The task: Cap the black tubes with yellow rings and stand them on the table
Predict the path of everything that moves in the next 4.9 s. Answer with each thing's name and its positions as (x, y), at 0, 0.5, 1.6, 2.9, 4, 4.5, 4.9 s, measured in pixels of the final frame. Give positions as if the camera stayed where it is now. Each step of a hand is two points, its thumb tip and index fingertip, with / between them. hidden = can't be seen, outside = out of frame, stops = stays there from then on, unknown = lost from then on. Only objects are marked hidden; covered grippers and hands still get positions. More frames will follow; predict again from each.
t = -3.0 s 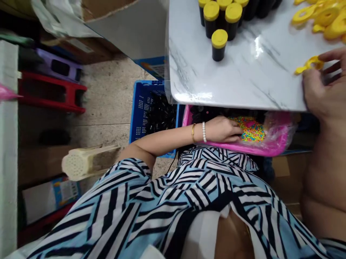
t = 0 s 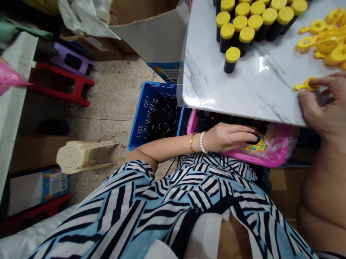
black tube: (252, 139) (251, 98) (246, 98) (250, 98) (244, 106) (249, 100) (263, 73)
yellow ring cap: (310, 84) (274, 116) (250, 88) (245, 93) hidden (256, 95) (269, 63)
left hand: (246, 145)/(253, 141) (257, 104)/(259, 97) (256, 103)/(259, 95) (263, 101)/(258, 98) (255, 118)/(250, 107) (257, 111)/(252, 101) (242, 98)/(236, 79)
right hand: (300, 95)/(314, 82) (279, 127)/(282, 118) (258, 93)/(260, 91) (258, 90)/(271, 88) unknown

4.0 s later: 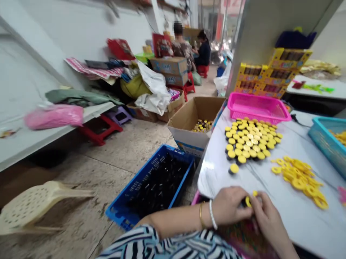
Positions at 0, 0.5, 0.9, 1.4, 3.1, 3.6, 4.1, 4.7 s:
black tube with yellow cap: (234, 170) (234, 170) (235, 168) (235, 160) stops
black tube: (244, 203) (248, 200) (255, 181) (249, 163) stops
yellow ring cap: hidden (252, 200) (258, 178) (251, 161) stops
black tube: hidden hidden hidden hidden (241, 236) (244, 233) (259, 216) (252, 189)
left hand: (255, 215)/(250, 202) (255, 209)/(251, 196) (243, 192)/(238, 176) (233, 172)/(227, 173) (243, 242)/(247, 234) (242, 239)/(251, 237) (259, 227)/(264, 218) (253, 198)/(250, 190)

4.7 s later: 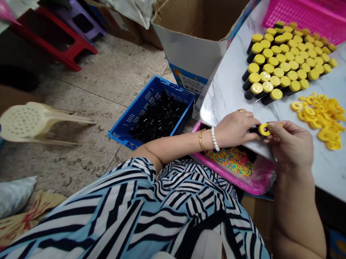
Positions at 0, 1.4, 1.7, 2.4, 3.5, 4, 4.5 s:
black tube: (256, 129) (257, 134) (240, 92) (242, 96) stops
yellow ring cap: (264, 129) (262, 131) (244, 90) (247, 91) stops
black tube: hidden hidden hidden hidden hidden (236, 162) (266, 167)
yellow ring cap: hidden hidden hidden (297, 131) (301, 137) (295, 151) (298, 154)
left hand: (260, 135)/(258, 128) (261, 138)/(257, 129) (245, 100)/(240, 94) (229, 152)/(228, 154) (233, 168)/(232, 170) (231, 162)/(240, 165) (259, 166)/(271, 163)
right hand: (267, 125)/(268, 125) (261, 130)/(261, 129) (309, 122)/(309, 120) (292, 129)/(300, 123) (294, 132)/(303, 133) (293, 144)/(298, 140) (296, 158)/(303, 148)

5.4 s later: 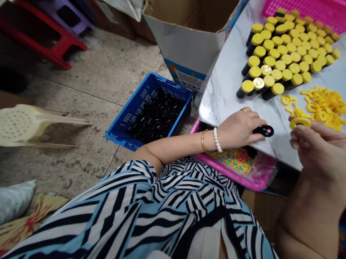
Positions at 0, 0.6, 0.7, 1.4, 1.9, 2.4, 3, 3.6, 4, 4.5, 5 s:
black tube: (264, 131) (259, 130) (260, 131) (261, 124) (262, 131) (259, 128) (257, 113) stops
yellow ring cap: (282, 140) (265, 130) (266, 130) (268, 125) (269, 131) (266, 126) (266, 109) stops
yellow ring cap: hidden hidden hidden hidden hidden hidden (298, 113) (315, 111) (313, 110) (311, 110) (310, 110)
left hand: (264, 136)/(264, 127) (267, 134)/(264, 128) (265, 133)/(266, 128) (272, 133)/(269, 123) (267, 136)/(273, 127) (260, 135)/(257, 129) (250, 152)/(251, 144) (231, 159)/(237, 157) (230, 149)/(235, 148) (231, 163)/(231, 163) (233, 158)/(231, 157)

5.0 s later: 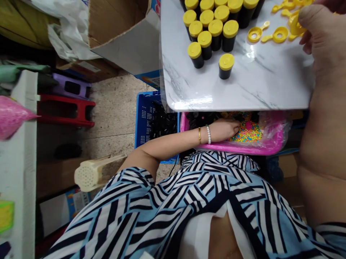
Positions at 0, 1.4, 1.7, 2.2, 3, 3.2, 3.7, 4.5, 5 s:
black tube: hidden (244, 125) (239, 119) (252, 124) (250, 87) hidden hidden hidden hidden
yellow ring cap: (296, 23) (294, 26) (293, 27) (296, 24) (252, 82) (252, 88) (248, 86) (258, 72) (256, 92)
left hand: (237, 132)/(236, 132) (236, 132)/(244, 128) (236, 128)/(241, 123) (244, 131)/(252, 125) (257, 93)/(250, 89) (255, 92)/(255, 80) (261, 90)/(255, 85) (266, 94)/(264, 84) (262, 89)/(265, 93)
right hand: (304, 16)/(313, 14) (293, 25)/(294, 24) (296, 20)/(294, 23) (299, 19)/(301, 12) (255, 78)/(263, 77) (252, 83)/(263, 78) (249, 80)/(256, 74) (252, 87)/(258, 83) (265, 82)/(257, 79)

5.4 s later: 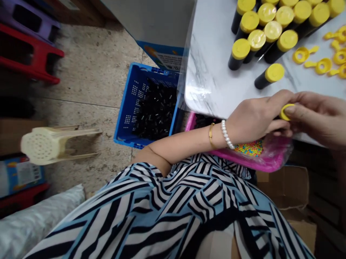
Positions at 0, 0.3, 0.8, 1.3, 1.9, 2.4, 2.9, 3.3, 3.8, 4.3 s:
black tube: (280, 115) (279, 114) (277, 111) (245, 82) (242, 83) stops
yellow ring cap: (287, 112) (288, 112) (284, 110) (251, 74) stops
black tube: hidden hidden hidden hidden hidden (248, 143) (273, 145) hidden hidden hidden
yellow ring cap: (323, 66) (323, 66) (323, 66) (316, 66) (304, 86) (309, 84) (307, 89) (309, 86) (308, 84) (307, 87)
left hand: (293, 123)/(288, 103) (285, 119)/(292, 100) (286, 121)/(279, 109) (251, 99)/(250, 82) (246, 140)/(246, 140) (245, 145)/(257, 143) (274, 153)/(287, 143) (236, 145)/(240, 142) (234, 145)/(236, 142) (234, 146)/(235, 142)
right hand: (287, 108)/(283, 107) (300, 100)/(291, 98) (287, 104)/(287, 101) (307, 76)/(317, 62) (305, 80)/(317, 69) (294, 81)/(315, 66) (300, 97)/(310, 76) (295, 92)/(309, 75) stops

